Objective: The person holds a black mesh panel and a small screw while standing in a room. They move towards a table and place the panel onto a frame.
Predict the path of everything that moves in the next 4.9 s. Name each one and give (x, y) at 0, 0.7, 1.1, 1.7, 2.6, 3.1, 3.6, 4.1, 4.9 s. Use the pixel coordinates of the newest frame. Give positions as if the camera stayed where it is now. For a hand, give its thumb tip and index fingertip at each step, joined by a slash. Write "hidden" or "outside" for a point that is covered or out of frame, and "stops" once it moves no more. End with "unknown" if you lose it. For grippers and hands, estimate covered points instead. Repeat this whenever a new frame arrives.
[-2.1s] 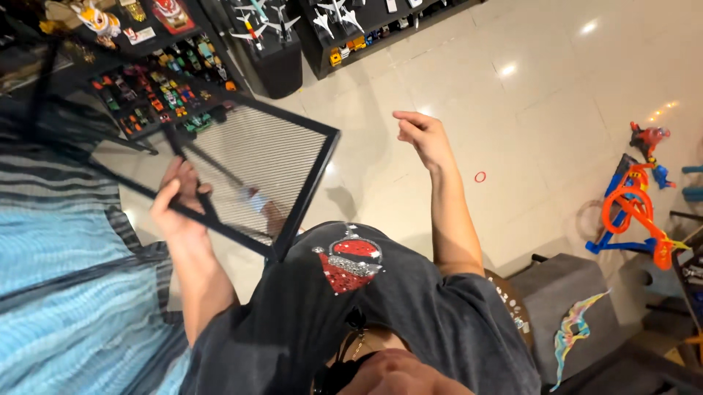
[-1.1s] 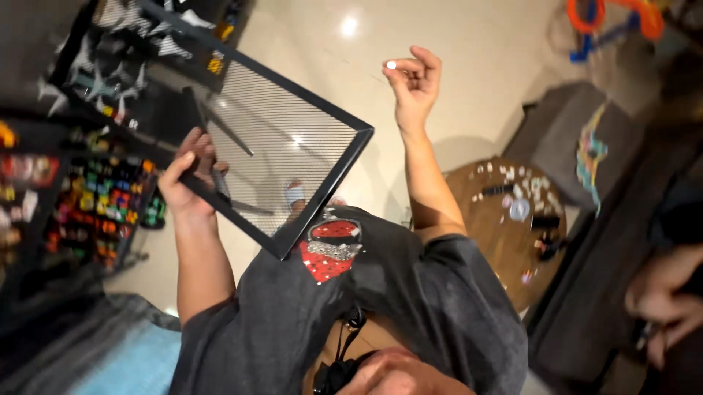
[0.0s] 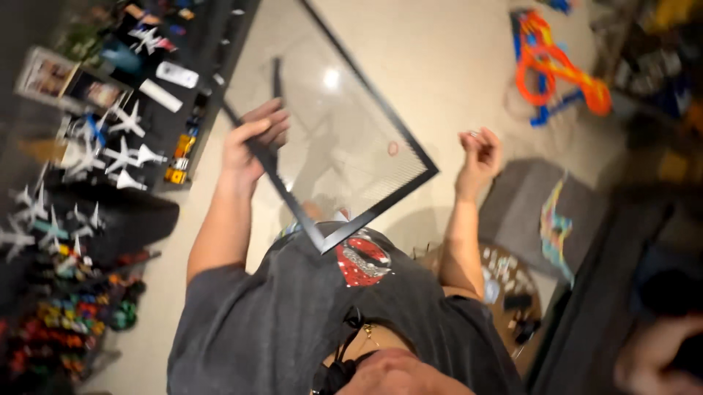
black mesh panel with metal bracket: (308, 93) outside outside outside outside outside outside outside outside
small silver screw: (473, 134) outside outside outside outside outside outside outside outside
left hand: (262, 124)/(275, 104) outside outside outside outside outside outside outside outside
right hand: (470, 139)/(482, 131) outside outside outside outside outside outside outside outside

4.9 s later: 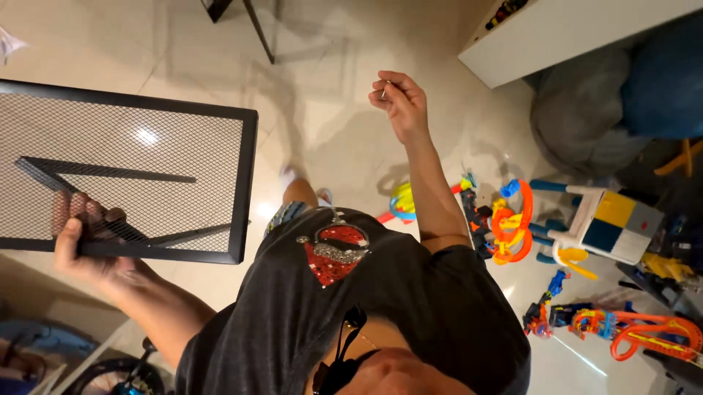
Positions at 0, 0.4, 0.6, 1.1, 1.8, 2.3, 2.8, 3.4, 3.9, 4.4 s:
black mesh panel with metal bracket: (99, 172) (100, 61) (115, 7) outside outside outside outside outside outside outside
small silver screw: (384, 90) outside outside outside hidden hidden hidden outside outside outside
left hand: (70, 223)/(56, 197) (84, 107)/(72, 83) (93, 48)/(78, 30) outside outside outside outside outside outside outside
right hand: (389, 87)/(383, 76) outside outside outside outside outside outside outside outside outside

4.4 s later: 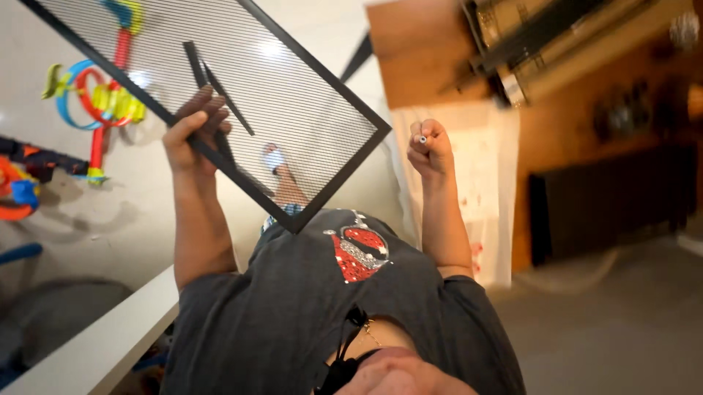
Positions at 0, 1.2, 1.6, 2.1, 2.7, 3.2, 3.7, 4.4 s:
black mesh panel with metal bracket: (220, 77) outside outside outside outside outside outside outside
small silver screw: (423, 139) outside outside outside outside outside outside outside
left hand: (199, 119)/(207, 93) outside outside outside outside outside outside outside
right hand: (427, 141)/(428, 136) outside outside outside outside outside outside outside

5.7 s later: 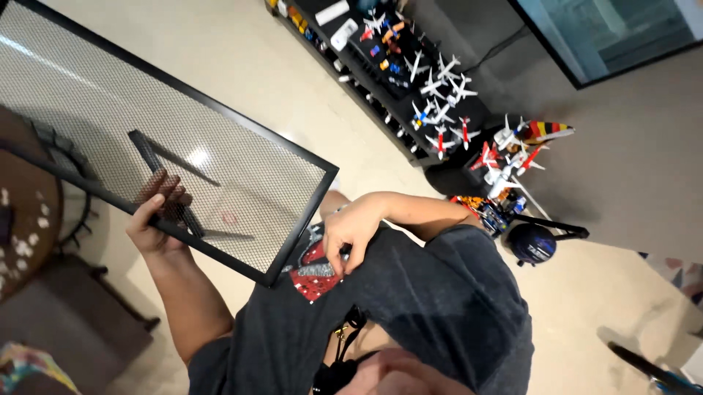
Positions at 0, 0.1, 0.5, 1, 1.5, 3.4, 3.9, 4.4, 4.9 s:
black mesh panel with metal bracket: (148, 140) (133, 104) outside outside outside outside outside outside outside
small silver screw: (344, 257) (325, 225) (230, 86) outside outside hidden hidden hidden outside
left hand: (157, 199)/(163, 175) (139, 169)/(147, 145) (50, 40)/(56, 19) outside outside outside outside outside outside
right hand: (351, 274)/(343, 276) (329, 242)/(321, 245) (260, 92)/(254, 94) outside outside unknown

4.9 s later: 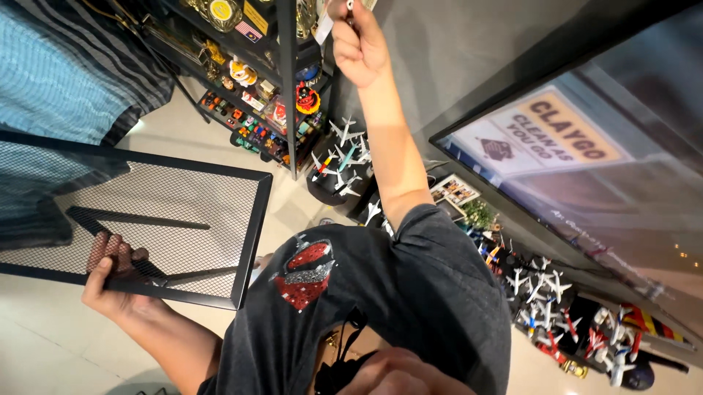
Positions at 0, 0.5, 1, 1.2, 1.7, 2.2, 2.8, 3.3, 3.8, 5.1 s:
black mesh panel with metal bracket: (104, 217) (44, 198) (80, 201) (100, 230) (123, 277) (138, 295) (141, 295) (142, 296) (144, 282) (136, 280)
small silver screw: (349, 5) (322, 132) (355, 231) (364, 267) (342, 341) (333, 346) (323, 331) (317, 321) hidden (311, 338)
left hand: (104, 261)/(101, 237) (32, 248)/(47, 221) (48, 249)/(73, 221) (52, 266)/(76, 237) (75, 312)/(100, 280) (78, 326)/(105, 293) (85, 323)/(112, 293) (86, 323)/(111, 291) (103, 317)/(128, 289) (88, 316)/(116, 288)
right hand: (360, 8)/(348, 7) (331, 134)/(323, 125) (360, 233)/(357, 228) (369, 271)/(366, 263) (345, 344)/(342, 334) (342, 346)/(331, 347) (311, 330)/(307, 325) (311, 328)/(309, 309) (299, 325)/(294, 319) (322, 324)/(311, 328)

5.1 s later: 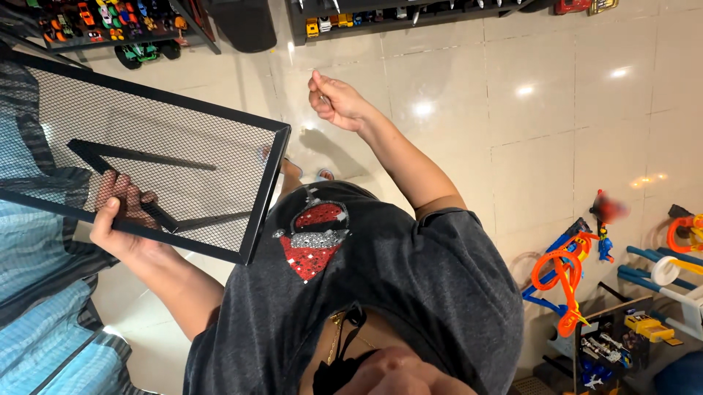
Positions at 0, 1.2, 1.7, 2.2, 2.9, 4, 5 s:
black mesh panel with metal bracket: (115, 154) (118, 158) (121, 158) (102, 156) (38, 120) (37, 84) (50, 90)
small silver screw: (321, 99) (332, 88) (333, 72) (333, 65) (243, 12) outside outside
left hand: (109, 203)/(111, 174) (111, 205)/(109, 179) (113, 205)/(111, 179) (122, 200)/(117, 175) (73, 168)/(69, 146) (85, 111)/(64, 105) (101, 110)/(83, 108)
right hand: (318, 74)/(313, 90) (317, 92)/(330, 78) (329, 67)/(346, 70) (327, 62)/(346, 65) (244, 14)/(260, 14) outside outside

